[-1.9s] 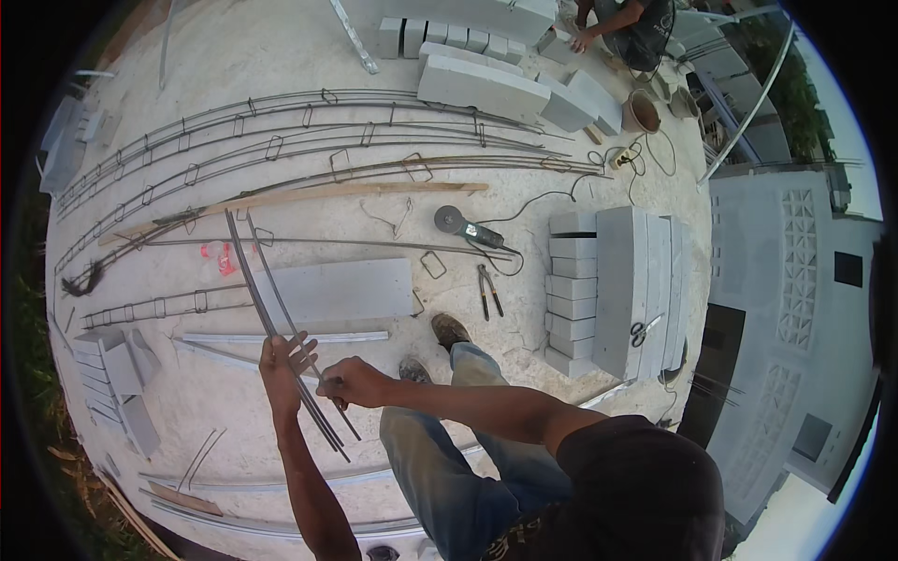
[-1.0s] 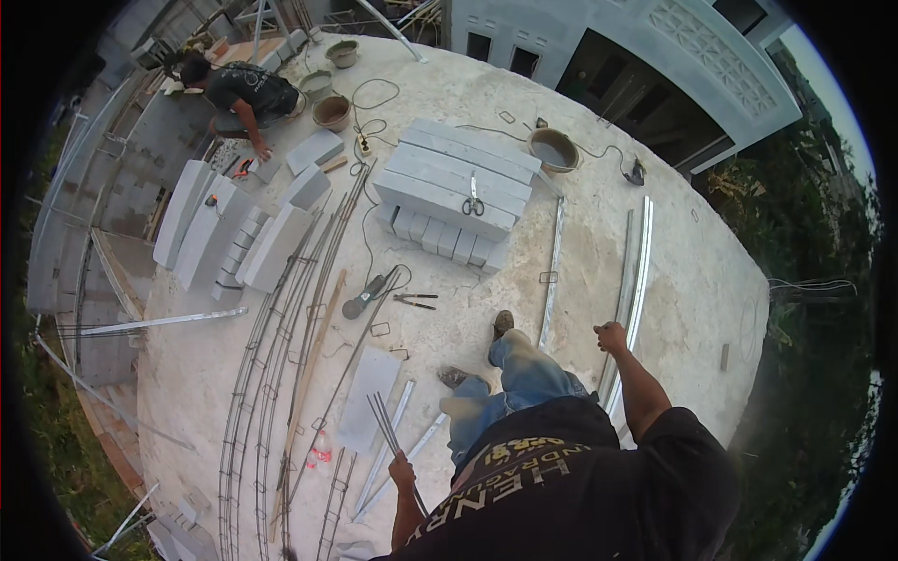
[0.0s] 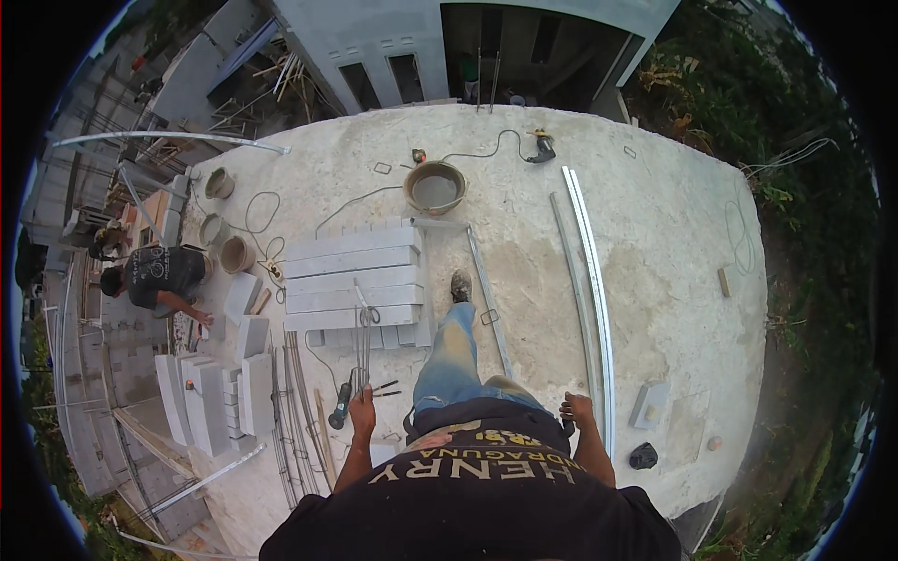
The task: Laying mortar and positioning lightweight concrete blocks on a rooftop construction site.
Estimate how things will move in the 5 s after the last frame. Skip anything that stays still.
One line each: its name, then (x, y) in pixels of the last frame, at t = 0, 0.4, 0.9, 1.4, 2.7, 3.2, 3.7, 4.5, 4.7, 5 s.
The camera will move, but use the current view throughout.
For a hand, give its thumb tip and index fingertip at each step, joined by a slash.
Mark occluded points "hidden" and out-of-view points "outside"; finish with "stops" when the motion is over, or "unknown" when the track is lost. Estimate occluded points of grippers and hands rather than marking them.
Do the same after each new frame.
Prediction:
bundle of short steel rods: (363, 367) (386, 287) (394, 253) (448, 308) (458, 244) (411, 186) (435, 197) (320, 213) (277, 239) (302, 242)
corded electric drill: (543, 149) (543, 149) (543, 149) (543, 149) (477, 102) (428, 23) outside (314, 33) (352, 44) (340, 71)
left hand: (367, 385)/(371, 402) (383, 298)/(379, 319) (399, 258)/(395, 281) (459, 312)/(469, 331) (472, 240)/(490, 260) (424, 180)/(441, 198) (450, 186)/(472, 195) (326, 205)/(347, 211) (285, 230)/(304, 229) (306, 234)/(327, 228)
right hand: (564, 392)/(564, 398) (576, 372)/(572, 380) (601, 246)/(598, 254) (543, 183)/(544, 193) (516, 131)/(519, 133) (452, 16)/(441, 25) outside (312, 24)/(309, 31) (339, 50)/(340, 50) (336, 67)/(336, 67)

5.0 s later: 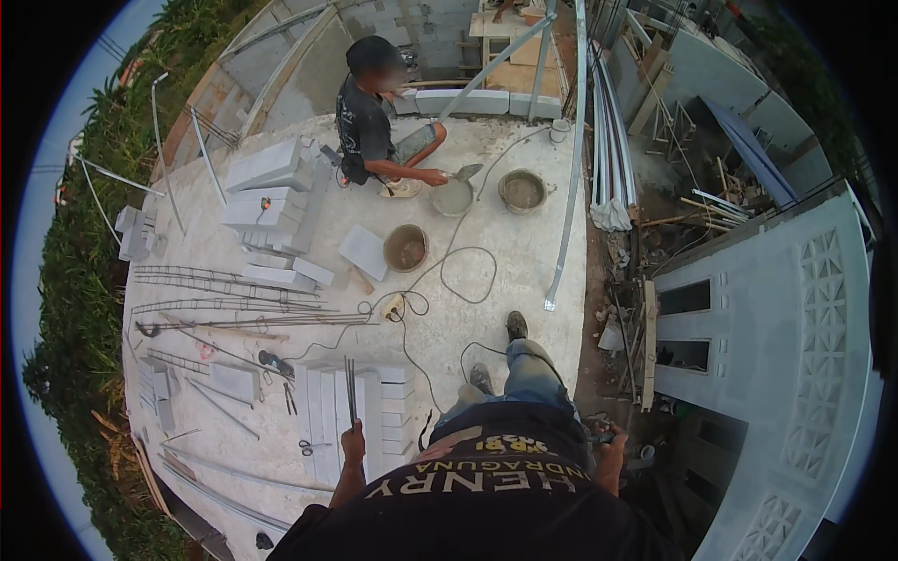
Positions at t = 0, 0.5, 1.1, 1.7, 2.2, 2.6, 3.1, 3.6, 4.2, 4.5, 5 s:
bundle of short steel rods: (354, 410) (394, 410) (393, 381) (389, 334) (410, 306) (426, 264) (429, 206) (417, 190) (418, 160) (418, 137) (387, 129)
corded electric drill: (603, 431) (610, 381) (598, 324) (561, 144) (553, 149) (546, 125) (530, 121) (496, 107) (455, 89) (438, 81) (425, 105)
left hand: (358, 418)/(363, 438) (398, 415)/(403, 438) (397, 392)/(403, 412) (389, 344)/(390, 363) (414, 314)/(417, 339) (432, 268)/(434, 292) (437, 208)/(437, 227) (426, 192)/(426, 211) (429, 165)/(423, 170) (426, 136)/(431, 146) (391, 121)/(397, 131)
right hand: (614, 424)/(612, 424) (602, 379)/(596, 382) (599, 339)/(599, 343) (554, 172)/(552, 167) (551, 149)/(550, 154) (552, 123)/(547, 132) (541, 114)/(530, 127) (502, 102)/(500, 110) (461, 86)/(456, 100) (444, 79)/(439, 93) (420, 118)/(423, 123)

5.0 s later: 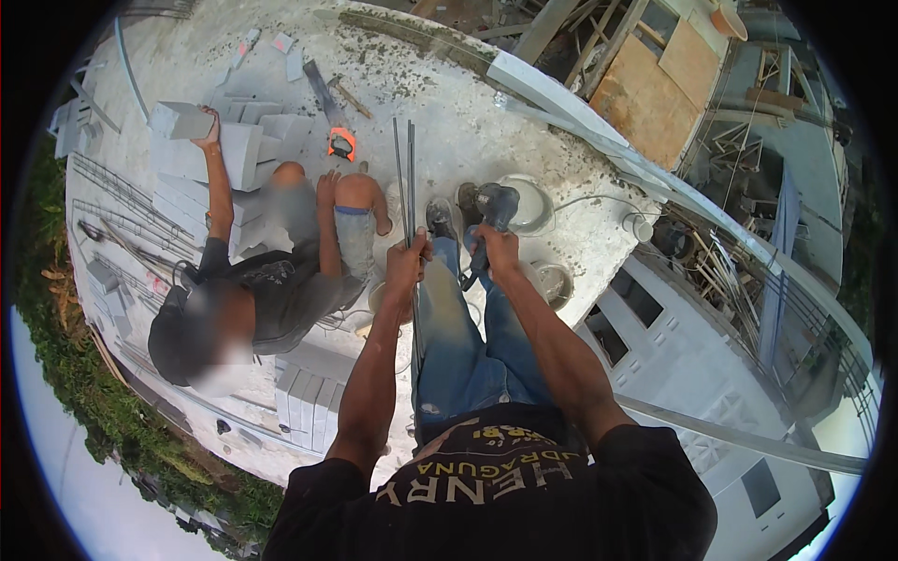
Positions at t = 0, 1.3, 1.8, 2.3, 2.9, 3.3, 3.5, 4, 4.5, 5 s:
bundle of short steel rods: (411, 241) (416, 226) (384, 229) (372, 226) (399, 204) (403, 185) (399, 174) (388, 161) (388, 177) (384, 182)
corded electric drill: (494, 213) (436, 239) (398, 257) (389, 247) (411, 220) (412, 203) (415, 192) (419, 169) stops
pale bucket of grey mortar: (525, 203) (525, 203) (510, 198) (446, 130) (345, 53) (332, 55) (339, 52) stops
left hand: (423, 230)/(427, 250) (421, 257)/(395, 249) (403, 277)/(376, 271) (405, 268)/(375, 262) (423, 235)/(404, 235) (422, 218)/(405, 218) (421, 209)/(405, 211) (417, 189)/(405, 188) (412, 189)/(404, 197) (391, 195)/(386, 205)
right hand: (474, 230)/(474, 235) (541, 239)/(555, 247) (509, 205)/(516, 212) (451, 120)/(457, 125) (337, 29)/(343, 36) (345, 30)/(346, 33) (397, 49)/(394, 52) (452, 119)/(455, 122) (434, 109)/(433, 112) (411, 99)/(404, 88)

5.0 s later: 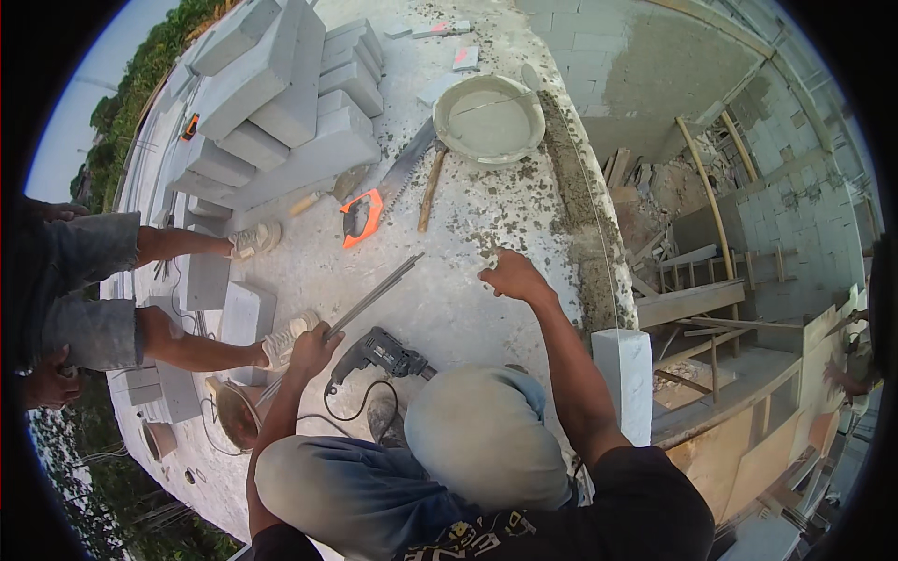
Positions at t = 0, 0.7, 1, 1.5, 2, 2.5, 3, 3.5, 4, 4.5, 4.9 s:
bundle of short steel rods: (351, 314) (399, 304) stops
wooden-handled trowel: (334, 189) (334, 189) (342, 183) (349, 230) (579, 256) (584, 266) (584, 264) (576, 254) (573, 238) stops
left hand: (346, 333)/(332, 333) (365, 264)/(358, 256) (321, 202)/(317, 182) (333, 245)/(325, 240) (555, 257)/(537, 251) (559, 266)/(546, 255) (559, 266)/(544, 250) (548, 251)/(535, 233) (543, 235)/(530, 219) stops
right hand: (491, 268)/(503, 245) (532, 365)/(540, 344) (504, 392)/(509, 382) (505, 399)/(503, 391) (507, 389)/(504, 387) (506, 390)/(503, 389) stops

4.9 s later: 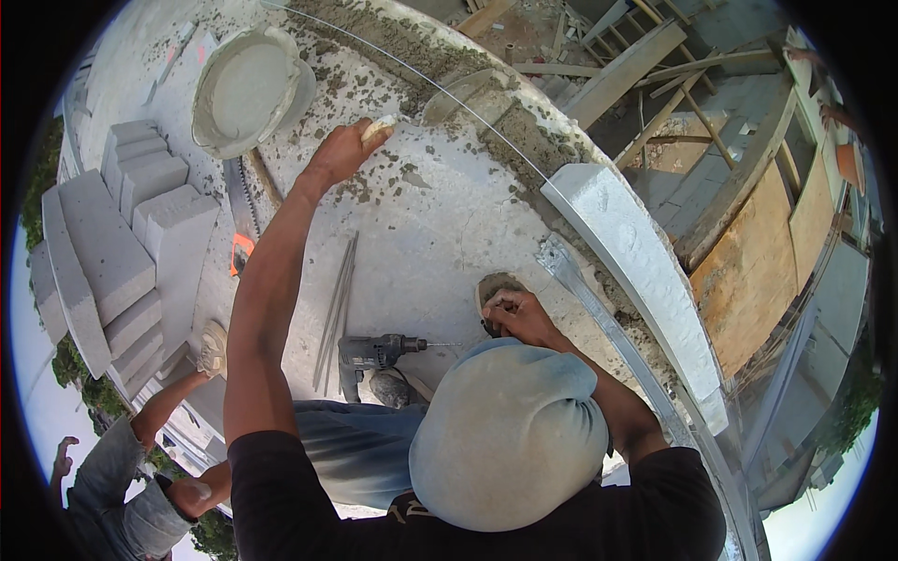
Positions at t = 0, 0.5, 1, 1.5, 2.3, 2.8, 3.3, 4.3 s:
wooden-handled trowel: (417, 116) (398, 114) (460, 139) (459, 144) (403, 112) (397, 115) (337, 287) (283, 354)
left hand: (390, 131)/(374, 136) (378, 128)/(357, 131) (438, 153)/(413, 154) (436, 158)/(409, 153) (384, 121)/(360, 123) (384, 127)/(364, 131) (340, 286)/(318, 272) (348, 529)/(311, 508)
right hand: (488, 313)/(489, 316) (488, 311)/(488, 312) (487, 312)/(488, 313) (486, 313)/(488, 314) (488, 311)/(488, 313) (488, 310)/(487, 310) (487, 288)/(481, 284) (307, 443)/(287, 422)

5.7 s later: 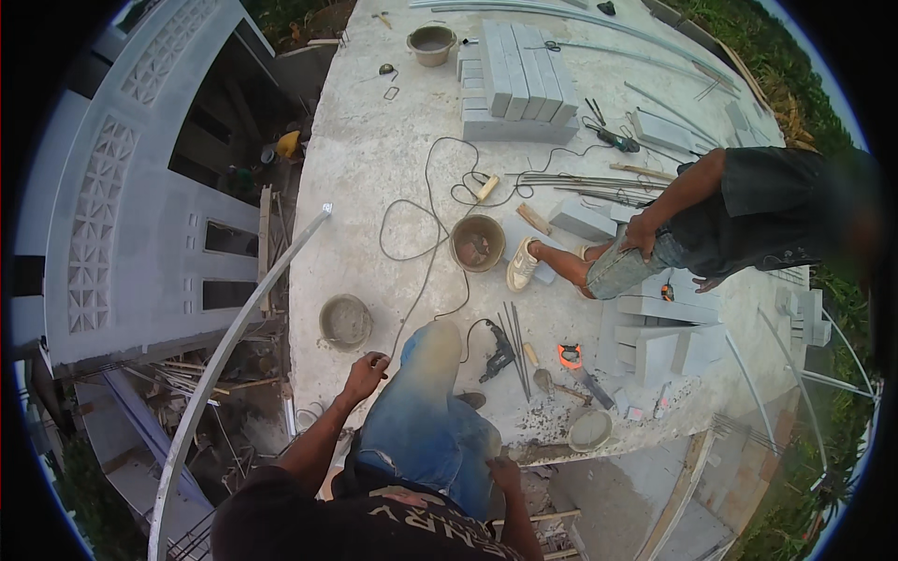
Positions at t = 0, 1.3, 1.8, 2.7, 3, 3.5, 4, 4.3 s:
left hand: (386, 360)/(385, 358) (298, 195)/(298, 207) (332, 128)/(327, 140) (394, 61)/(390, 67) (440, 28)/(438, 33) (503, 39)/(501, 41) (524, 54)/(519, 53) (519, 31)/(521, 31)
right hand: (487, 460)/(491, 463) (477, 259)/(479, 267) (511, 106)/(521, 113) (492, 67)/(508, 74) (525, 41)/(539, 44) (521, 43)/(539, 45) stops

